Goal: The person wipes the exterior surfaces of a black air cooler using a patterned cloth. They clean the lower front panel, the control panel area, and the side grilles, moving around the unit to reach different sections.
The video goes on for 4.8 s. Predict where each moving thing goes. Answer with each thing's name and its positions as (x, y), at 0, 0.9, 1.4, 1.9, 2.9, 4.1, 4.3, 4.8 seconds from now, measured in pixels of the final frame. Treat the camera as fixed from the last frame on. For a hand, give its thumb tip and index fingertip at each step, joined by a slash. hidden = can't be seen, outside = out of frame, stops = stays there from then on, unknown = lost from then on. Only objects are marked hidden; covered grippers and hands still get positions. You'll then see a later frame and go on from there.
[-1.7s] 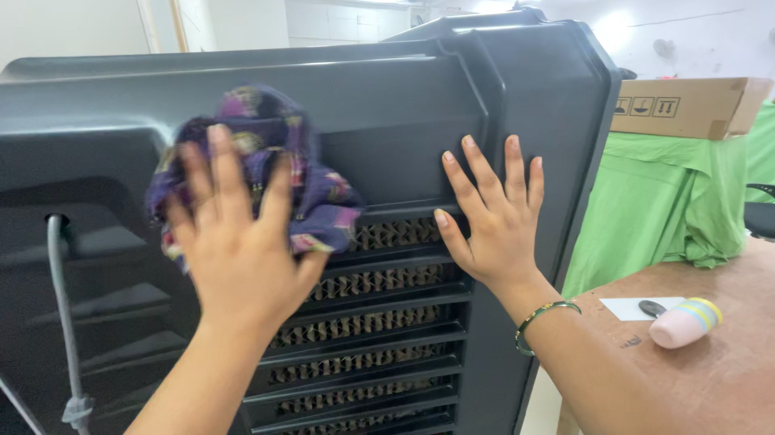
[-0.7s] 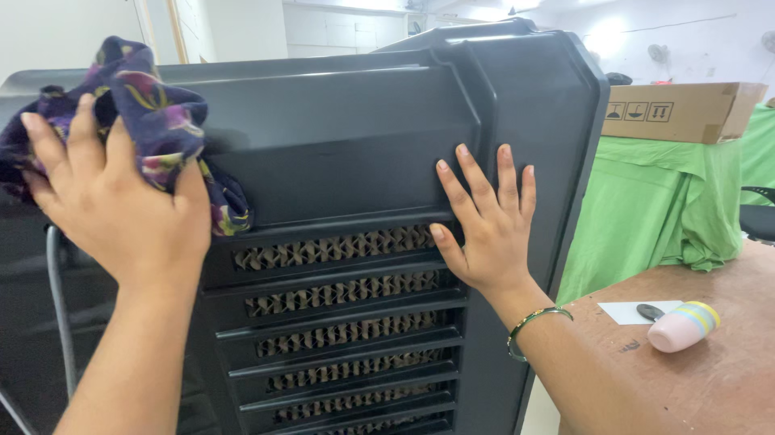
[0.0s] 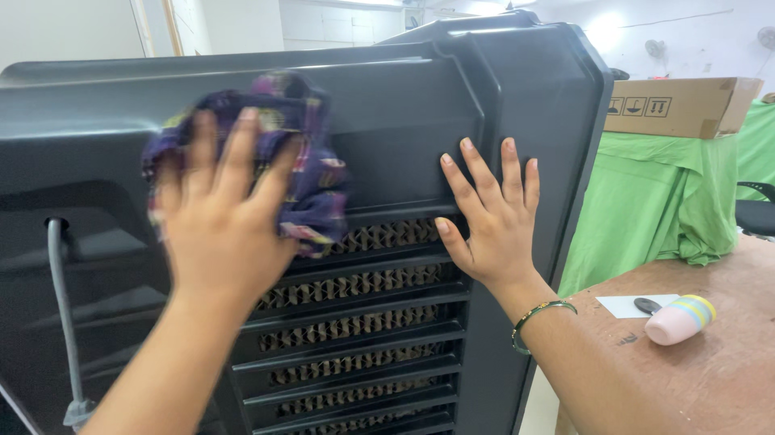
purple floral cloth: (252, 163) (307, 208) (116, 202) (358, 265) (289, 273) (271, 286) (346, 279) (415, 289)
left hand: (287, 219)/(287, 149) (340, 267)/(344, 199) (158, 247)/(134, 183) (381, 299)/(382, 257) (317, 308)/(333, 269) (299, 310)/(312, 267) (366, 313)/(376, 266) (433, 318)/(454, 284)
right hand: (435, 214)/(444, 159) (435, 223)/(445, 159) (436, 216)/(446, 160) (443, 226)/(447, 163) (484, 217)/(513, 163) (473, 243)/(503, 198) (481, 240)/(503, 196) (483, 239)/(501, 198)

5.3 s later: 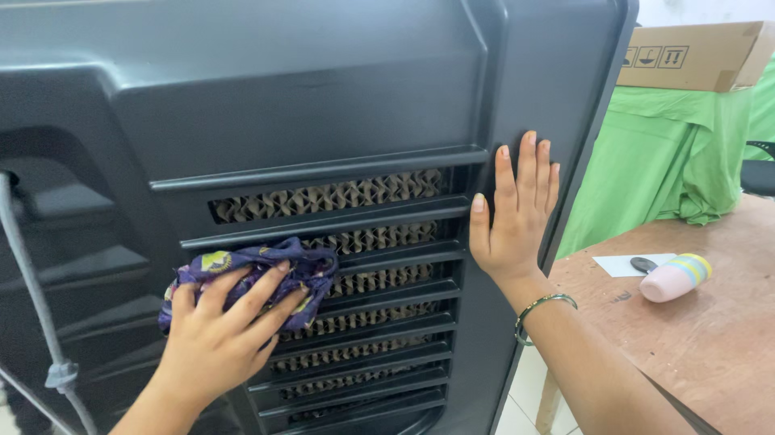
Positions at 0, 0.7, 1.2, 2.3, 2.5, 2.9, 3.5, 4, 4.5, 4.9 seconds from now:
purple floral cloth: (252, 284) (408, 255) (297, 283) (579, 51) (565, 98) (508, 260) (589, 61) (560, 126) (528, 222) (583, 25)
left hand: (279, 323)/(302, 288) (458, 274)/(466, 249) (331, 302)/(347, 275) (452, 174)/(441, 126) (452, 181)/(443, 142) (449, 182)/(448, 149) (434, 182)/(444, 146) (431, 184)/(435, 149) (425, 191)/(432, 153) (429, 187)/(436, 151)
right hand: (484, 196)/(505, 148) (484, 195)/(505, 148) (476, 206)/(506, 149) (491, 104)/(535, 37) (485, 152)/(524, 92) (468, 290)/(472, 263) (509, 112)/(565, 47) (496, 156)/(560, 104) (486, 239)/(522, 195) (505, 72)/(546, 17)

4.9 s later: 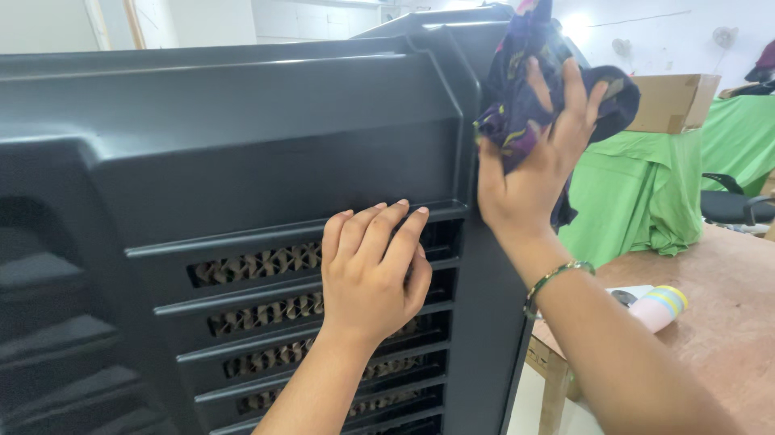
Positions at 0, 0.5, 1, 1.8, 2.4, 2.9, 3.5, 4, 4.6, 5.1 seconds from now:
purple floral cloth: (547, 97) (496, 283) (414, 190) (417, 222) (328, 204) (65, 175) (101, 146) outside (81, 377) outside
left hand: (415, 244)/(420, 210) (427, 252)/(423, 223) (556, 349)/(585, 270) (462, 330)/(486, 291) (370, 224)/(420, 199) (36, 212)/(11, 144) (298, 114)/(246, 63) (81, 181)/(14, 105) (170, 367)/(127, 326) outside
right hand: (480, 135)/(514, 88) (448, 312)/(475, 268) (428, 231)/(477, 150) (429, 268)/(479, 195) (367, 281)/(389, 157) (341, 214)/(374, 135) (338, 214)/(378, 140) (337, 218)/(365, 151) (227, 294)/(236, 228) (233, 292)/(242, 225)

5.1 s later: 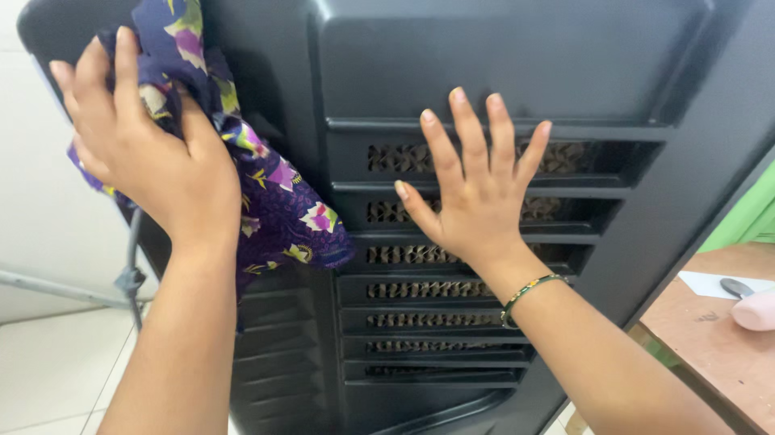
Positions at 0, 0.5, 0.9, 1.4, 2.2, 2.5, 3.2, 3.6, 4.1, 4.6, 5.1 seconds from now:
purple floral cloth: (212, 157) (250, 233) (276, 252) (192, 225) (187, 173) (218, 236) (225, 262) (349, 145) (499, 201) (530, 192) (379, 200)
left hand: (197, 105)/(129, 40) (285, 237)/(281, 190) (283, 264)/(290, 229) (209, 218)/(204, 166) (254, 169)/(201, 115) (280, 247)/(264, 206) (267, 309)/(267, 292) (399, 212)/(402, 161) (585, 252)/(602, 209) (586, 253)/(626, 228) (387, 245)/(357, 182)
right hand: (400, 182)/(427, 113) (401, 179)/(426, 112) (382, 177)/(374, 114) (314, 190)/(299, 131) (280, 224)/(296, 130) (280, 217)/(296, 134) (294, 247)/(300, 158) (425, 262)/(476, 148) (558, 242)/(611, 183) (584, 258)/(606, 189) (424, 245)/(402, 207)

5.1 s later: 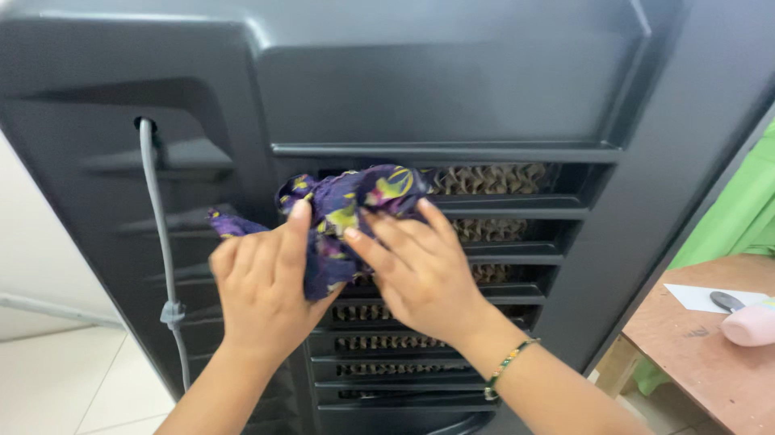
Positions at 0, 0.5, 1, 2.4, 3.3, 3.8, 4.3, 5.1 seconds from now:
purple floral cloth: (333, 224) (382, 250) (492, 249) (592, 297) (384, 280) (374, 287) (404, 291) (214, 171)
left hand: (345, 268)/(307, 207) (399, 304)/(380, 241) (513, 298)/(520, 252) (601, 324)/(624, 286) (366, 318)/(379, 287) (387, 330)/(395, 277) (421, 323)/(445, 297) (277, 225)/(239, 167)
right hand: (381, 269)/(353, 231) (424, 286)/(397, 258) (549, 296)/(532, 268) (569, 368)/(622, 314) (364, 375)/(378, 292) (404, 350)/(398, 267) (448, 305)/(461, 259) (308, 293)/(294, 258)

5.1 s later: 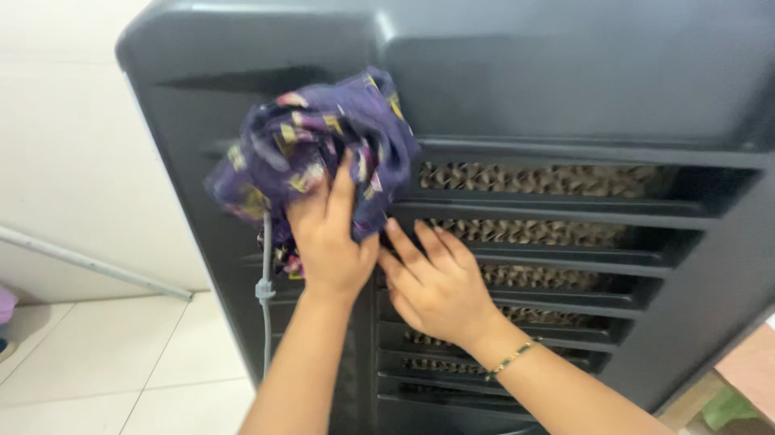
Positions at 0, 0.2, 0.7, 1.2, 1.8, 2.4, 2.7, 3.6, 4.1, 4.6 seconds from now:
purple floral cloth: (315, 157) (325, 239) (322, 297) (280, 281) (286, 324) (264, 332) (275, 378) (262, 384) (320, 350) (270, 392)
left hand: (367, 213)/(340, 155) (365, 258)/(349, 227) (369, 324)/(329, 287) (344, 277)/(272, 269) (341, 304)/(277, 319) (309, 324)/(258, 331) (305, 359)/(267, 372) (296, 372)/(256, 402) (366, 328)/(336, 331) (297, 368)/(280, 388)
right hand: (392, 283)/(383, 247) (390, 281)/(387, 257) (392, 279)/(383, 260) (389, 277)/(371, 253) (386, 275)/(371, 251) stops

